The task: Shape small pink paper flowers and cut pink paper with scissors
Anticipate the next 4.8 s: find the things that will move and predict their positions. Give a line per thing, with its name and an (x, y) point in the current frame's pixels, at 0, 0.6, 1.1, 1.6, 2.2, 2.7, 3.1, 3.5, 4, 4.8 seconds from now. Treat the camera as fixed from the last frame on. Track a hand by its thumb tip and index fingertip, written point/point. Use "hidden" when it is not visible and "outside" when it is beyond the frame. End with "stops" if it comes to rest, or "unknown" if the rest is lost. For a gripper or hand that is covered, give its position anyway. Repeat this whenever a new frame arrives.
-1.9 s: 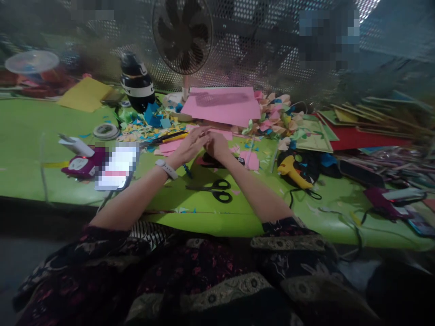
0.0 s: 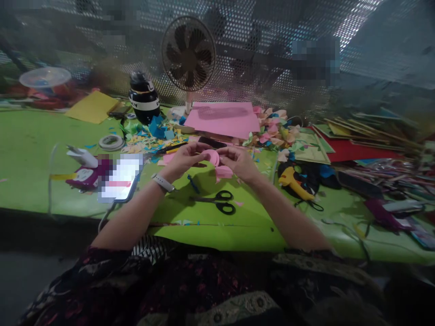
left hand: (211, 155)/(209, 148) (214, 156)/(212, 150) (213, 156)/(212, 149) (214, 156)/(213, 149) (215, 157)/(213, 150) (215, 159)/(214, 152) (219, 160)/(217, 158) (219, 159)/(216, 155) (220, 159)/(217, 158) (218, 168)/(216, 160)
right hand: (217, 159)/(214, 155) (215, 162)/(215, 160) (217, 161)/(216, 160) (218, 161)/(216, 159) (218, 164)/(216, 159) (216, 164)/(216, 155) (215, 165)/(212, 158) (213, 168)/(211, 153) (211, 168)/(210, 155) (213, 163)/(213, 165)

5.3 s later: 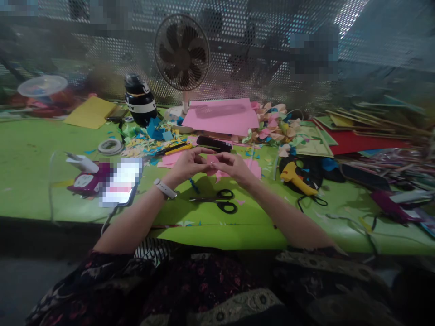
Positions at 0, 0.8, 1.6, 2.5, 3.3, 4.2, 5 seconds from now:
left hand: (217, 167)/(215, 154) (214, 162)/(213, 148) (207, 157)/(209, 151) (211, 159)/(210, 158) (214, 164)/(213, 164) (216, 163)/(214, 164) (217, 159)/(215, 156)
right hand: (211, 164)/(210, 161) (219, 157)/(216, 162) (218, 160)/(215, 160) (212, 170)/(207, 167) (210, 171)/(208, 171) (211, 171)/(208, 172) (213, 169)/(214, 173)

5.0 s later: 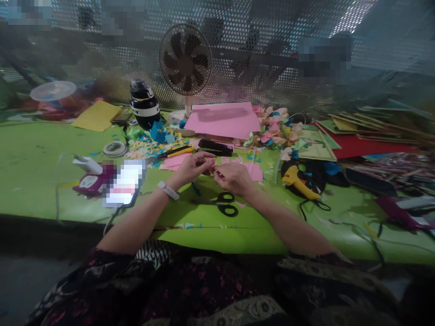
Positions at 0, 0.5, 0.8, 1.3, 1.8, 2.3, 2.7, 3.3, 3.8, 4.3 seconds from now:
left hand: (218, 162)/(216, 159) (214, 158)/(210, 151) (213, 159)/(210, 152) (214, 161)/(212, 153) (215, 159)/(211, 165) (215, 157)/(206, 166) (217, 167)/(216, 155) stops
right hand: (215, 171)/(215, 175) (213, 166)/(214, 168) (216, 164)/(222, 161) (215, 167)/(213, 152) (214, 162)/(218, 165) (218, 162)/(212, 158) (222, 159)/(220, 160) (221, 160)/(215, 158) stops

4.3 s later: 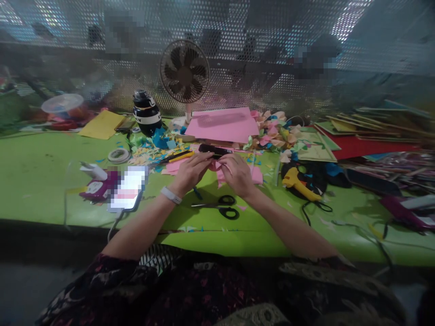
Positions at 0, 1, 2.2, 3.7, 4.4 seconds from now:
left hand: (210, 166)/(215, 163) (210, 168)/(216, 163) (213, 169)/(219, 162) (213, 163)/(209, 154) (211, 163)/(210, 154)
right hand: (220, 164)/(216, 165) (220, 166)/(214, 165) (220, 166)/(213, 164) (217, 166)/(218, 156) (216, 163)/(218, 156)

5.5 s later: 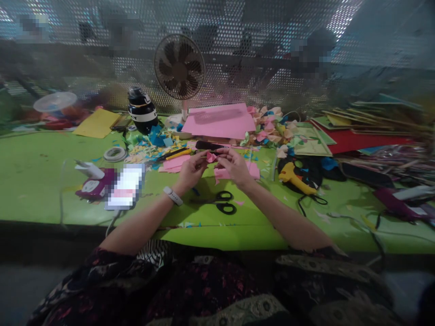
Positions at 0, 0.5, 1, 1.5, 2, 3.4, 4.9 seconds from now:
small pink paper flower: (211, 157) (211, 157) (212, 158) (215, 160) (220, 153) (219, 155) (211, 160)
left hand: (211, 164)/(212, 153) (210, 160)/(209, 152) (209, 165)/(212, 155) (209, 167)/(214, 154) (209, 161)/(211, 153) (207, 157)/(209, 150) (211, 162)/(208, 163)
right hand: (215, 158)/(217, 153) (215, 160)/(216, 154) (215, 161)/(215, 156) (214, 162)/(215, 156) (225, 157)/(222, 151) (222, 161)/(220, 155) (216, 164)/(213, 162)

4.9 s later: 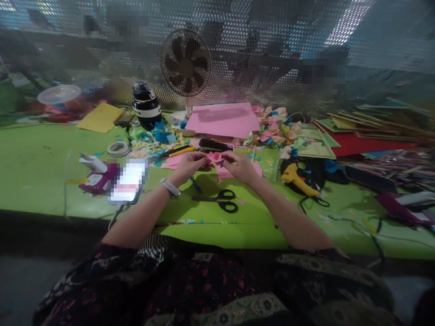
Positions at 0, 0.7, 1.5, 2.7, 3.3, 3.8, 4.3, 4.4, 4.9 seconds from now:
left hand: (214, 160)/(211, 161) (212, 163)/(213, 164) (211, 163)/(211, 166) (210, 163)/(219, 150) (216, 164)/(218, 151) (215, 158)/(218, 155) (215, 160)/(215, 157) stops
right hand: (220, 162)/(216, 161) (217, 164)/(215, 165) (218, 163)/(212, 164) (214, 169)/(207, 150) (219, 160)/(213, 163) (220, 161)/(212, 159) (217, 163)/(213, 165) stops

